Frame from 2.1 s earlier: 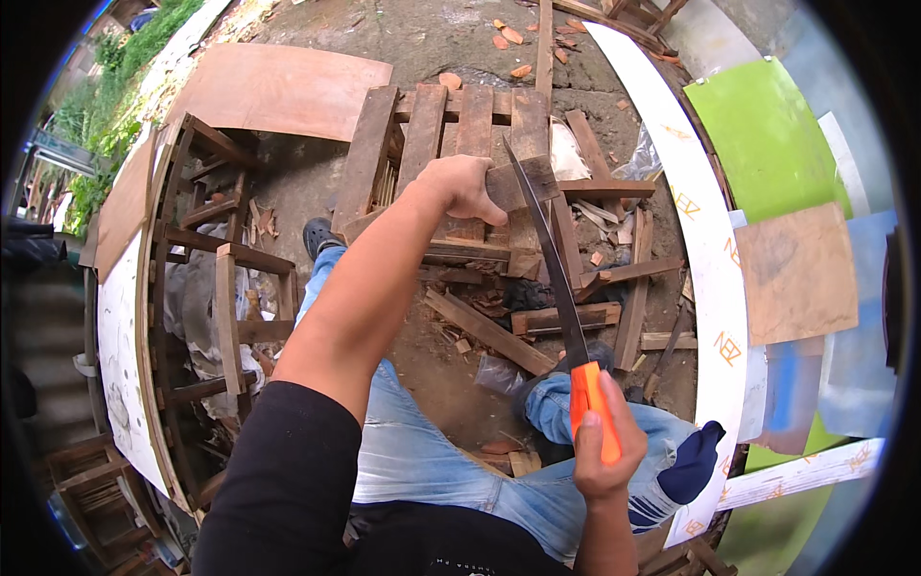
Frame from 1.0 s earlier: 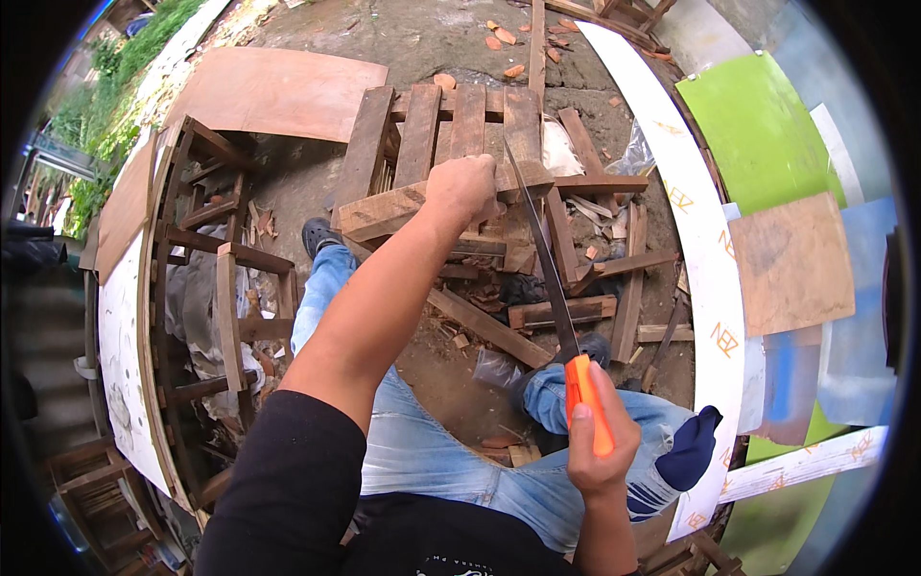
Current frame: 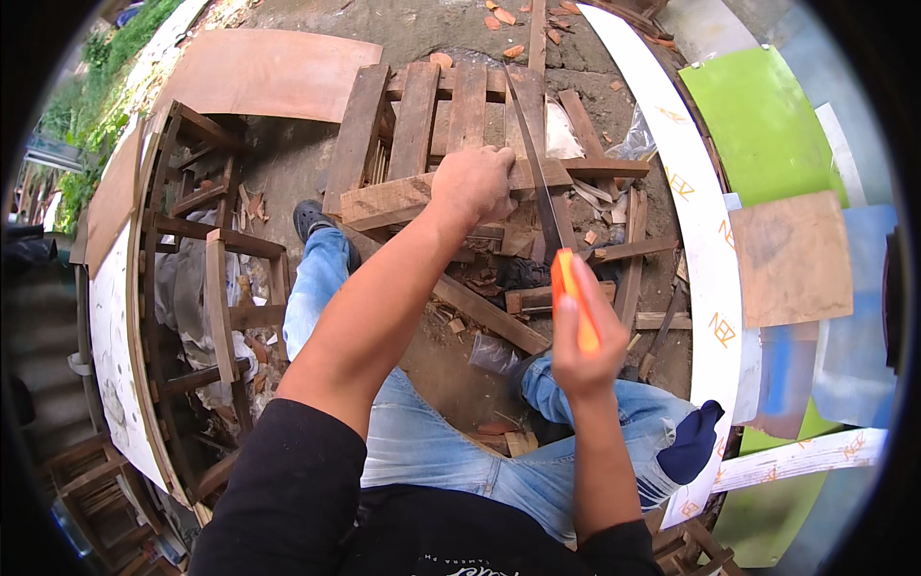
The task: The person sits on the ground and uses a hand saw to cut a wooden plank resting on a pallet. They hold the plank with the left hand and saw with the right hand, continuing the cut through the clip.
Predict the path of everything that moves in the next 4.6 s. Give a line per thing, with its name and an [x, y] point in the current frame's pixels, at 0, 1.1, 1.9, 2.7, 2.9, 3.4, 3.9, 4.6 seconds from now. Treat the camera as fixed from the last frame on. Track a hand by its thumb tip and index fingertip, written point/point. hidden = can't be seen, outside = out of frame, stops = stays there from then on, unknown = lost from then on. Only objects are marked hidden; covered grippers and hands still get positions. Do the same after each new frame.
hand saw with orange handle: [547, 219] [559, 275] [563, 303] [569, 312] [532, 182] [567, 314] [552, 258] [547, 260]
thick wooden plank: [455, 190] [452, 186] [449, 187] [442, 184] [441, 188] [441, 188] [439, 185] [433, 183]
left hand: [508, 207]/[496, 170] [507, 198]/[494, 161] [503, 200]/[491, 161] [500, 197]/[487, 160] [498, 198]/[483, 157] [495, 195]/[481, 160] [484, 184]/[477, 156] [485, 187]/[469, 152]
right hand: [566, 301]/[576, 260] [579, 384]/[596, 343] [583, 420]/[597, 383] [591, 427]/[606, 385] [550, 260]/[556, 221] [591, 435]/[604, 396] [579, 363]/[591, 323] [570, 362]/[583, 322]

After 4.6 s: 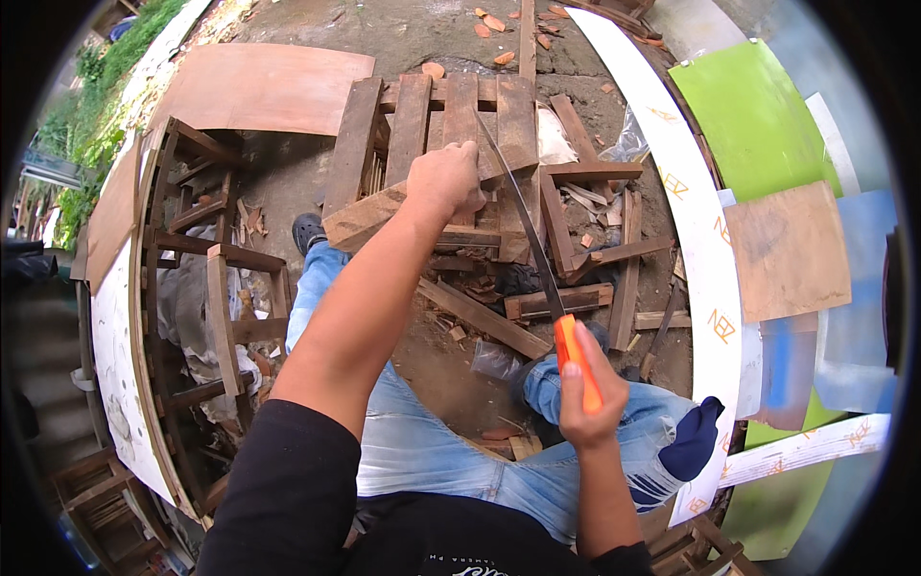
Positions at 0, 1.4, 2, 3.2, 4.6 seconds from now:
hand saw with orange handle: [543, 266] [552, 272] [530, 210] [568, 317] [545, 245]
thick wooden plank: [429, 194] [439, 196] [441, 201] [448, 198] [449, 193]
left hand: [480, 196]/[463, 162] [488, 201]/[474, 166] [493, 208]/[478, 173] [489, 201]/[486, 173] [498, 201]/[485, 164]
right hand: [569, 365]/[580, 326] [583, 377]/[593, 339] [553, 285]/[560, 244] [592, 437]/[601, 401] [563, 337]/[576, 295]

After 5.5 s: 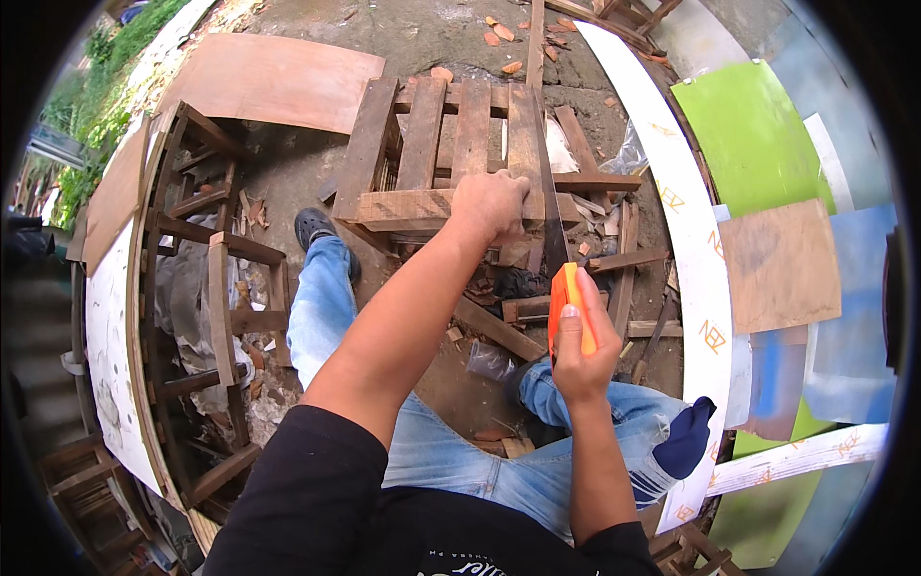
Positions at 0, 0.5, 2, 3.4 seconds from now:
hand saw with orange handle: [554, 233] [566, 209] [598, 257] [557, 218]
thick wooden plank: [466, 209] [461, 217] [451, 183] [463, 206]
left hand: [511, 229]/[510, 195] [514, 214]/[512, 191] [510, 201]/[490, 150] [507, 208]/[504, 185]
right hand: [565, 307]/[577, 267] [594, 254]/[608, 221] [631, 357]/[635, 320] [582, 286]/[589, 252]

